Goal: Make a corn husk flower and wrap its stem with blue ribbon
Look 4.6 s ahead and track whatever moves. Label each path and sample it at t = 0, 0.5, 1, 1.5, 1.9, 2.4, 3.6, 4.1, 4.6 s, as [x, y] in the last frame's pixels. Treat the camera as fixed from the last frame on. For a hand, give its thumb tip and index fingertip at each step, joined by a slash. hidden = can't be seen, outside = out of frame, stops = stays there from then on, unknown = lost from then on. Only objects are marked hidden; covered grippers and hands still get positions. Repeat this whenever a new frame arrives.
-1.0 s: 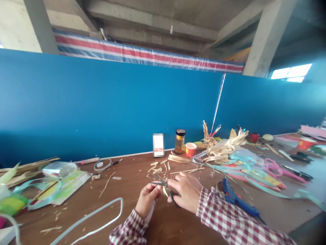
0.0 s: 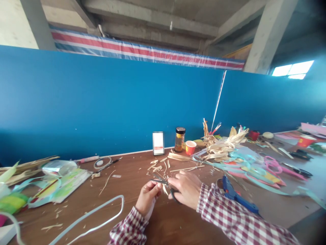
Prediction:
corn husk flower: [165, 189] [165, 188] [166, 188] [166, 189] [165, 189] [163, 184] [166, 183] [162, 179] [158, 175]
black-handled scissors: [168, 184] [168, 184] [169, 185] [169, 185] [170, 185] [169, 172] [172, 173] [175, 171] [180, 182]
left hand: [161, 184]/[160, 186] [162, 184]/[160, 186] [163, 185]/[162, 183] [163, 185]/[163, 186] [163, 185]/[163, 184] [161, 181]/[160, 183] [162, 185]/[162, 182] [158, 180]/[157, 178] [157, 180]/[155, 179]
right hand: [170, 197]/[173, 187] [171, 196]/[175, 187] [171, 200]/[174, 188] [171, 199]/[174, 189] [173, 200]/[174, 185] [169, 181]/[167, 169] [166, 181]/[168, 177] [173, 177]/[176, 168] [183, 193]/[185, 184]

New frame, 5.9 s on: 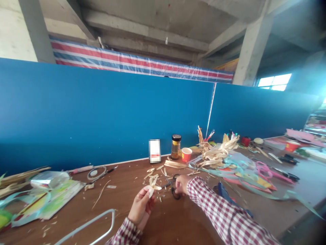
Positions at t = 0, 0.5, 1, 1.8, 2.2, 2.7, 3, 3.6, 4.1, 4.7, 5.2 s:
corn husk flower: [153, 186] [155, 192] [162, 195] [161, 195] [160, 194] [155, 188] [154, 186] [152, 184] [145, 180] [135, 178] [131, 177]
left hand: [154, 191]/[151, 188] [156, 192]/[155, 192] [161, 194]/[159, 196] [161, 193]/[161, 199] [160, 193]/[159, 196] [156, 190]/[155, 193] [155, 189]/[155, 189] [153, 191]/[152, 191] [142, 187]/[141, 185] [138, 185]/[136, 179] [134, 184]/[131, 180]
right hand: [176, 191]/[178, 189] [158, 190]/[158, 194] [161, 192]/[163, 197] [160, 192]/[163, 197] [159, 191]/[161, 197] [164, 185]/[163, 186] [157, 201]/[157, 193] [166, 220]/[163, 214] [162, 223]/[161, 215] [164, 178]/[163, 180] [149, 175]/[148, 176]

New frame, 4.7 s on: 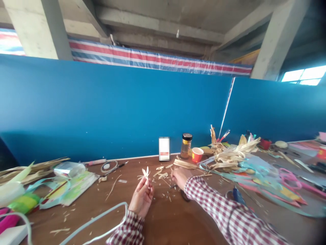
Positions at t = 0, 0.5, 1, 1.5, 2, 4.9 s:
corn husk flower: [146, 176] [141, 174] [143, 174] [147, 176] [154, 177] [156, 181]
left hand: [149, 183]/[147, 177] [144, 181]/[142, 177] [146, 181]/[144, 177] [150, 183]/[148, 178] [154, 185]/[152, 179] [159, 187]/[157, 184]
right hand: [174, 178]/[173, 179] [158, 172]/[157, 173] [160, 178]/[160, 175] [183, 178]/[183, 177] [207, 192]/[205, 191] unknown

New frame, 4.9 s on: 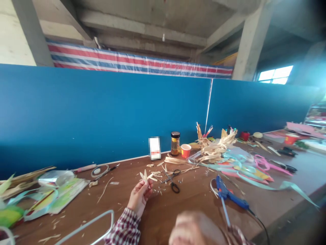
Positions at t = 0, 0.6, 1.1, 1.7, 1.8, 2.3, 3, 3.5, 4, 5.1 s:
corn husk flower: [146, 178] [147, 179] [155, 184] [157, 186] [157, 186] [148, 177] [153, 178] [171, 196] [170, 189] [154, 180]
left hand: [148, 183]/[147, 181] [150, 183]/[148, 183] [154, 186]/[153, 187] [156, 187]/[155, 190] [156, 187]/[155, 190] [148, 181]/[147, 183] [151, 183]/[150, 183] [169, 201]/[169, 205] [168, 194]/[168, 198] [152, 184]/[154, 186]

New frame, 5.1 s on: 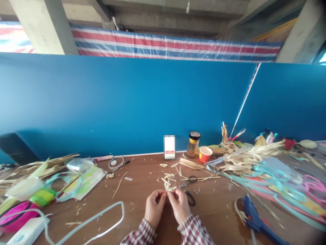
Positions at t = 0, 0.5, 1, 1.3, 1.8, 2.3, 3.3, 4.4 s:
corn husk flower: [169, 189] [167, 186] [166, 187] [166, 188] [168, 187] [167, 186] [158, 193] [165, 185]
left hand: [166, 192]/[168, 193] [166, 192]/[166, 192] [165, 192]/[165, 193] [165, 192]/[164, 194] [167, 194]/[168, 193] [166, 194]/[167, 195] [149, 189]/[147, 185] [167, 194]/[167, 191]
right hand: [168, 189]/[167, 195] [168, 190]/[166, 192] [167, 191]/[166, 193] [167, 192]/[166, 195] [169, 191]/[167, 192] [166, 192]/[167, 190] [166, 201]/[164, 202] [167, 193]/[169, 190]

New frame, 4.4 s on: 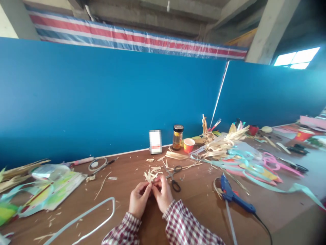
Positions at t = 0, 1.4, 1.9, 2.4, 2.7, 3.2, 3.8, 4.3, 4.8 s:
corn husk flower: [150, 178] hidden hidden [148, 178] [146, 179] [139, 177] [141, 176] [142, 177] [144, 177]
light blue ribbon strip: [283, 190] [283, 190] [274, 185] [278, 144] [217, 130] [164, 189] [160, 195] stops
blue hot glue gun: [231, 194] [231, 194] [231, 194] [231, 194] [231, 194] [231, 194] [231, 194] [230, 192] [236, 188]
right hand: [152, 185]/[155, 182] [313, 167]/[309, 164] [300, 188]/[292, 185] [280, 141]/[270, 138] [221, 120]/[214, 119] outside/[160, 217] [249, 228]/[247, 228] [249, 207]/[240, 198] [253, 199]/[246, 191]

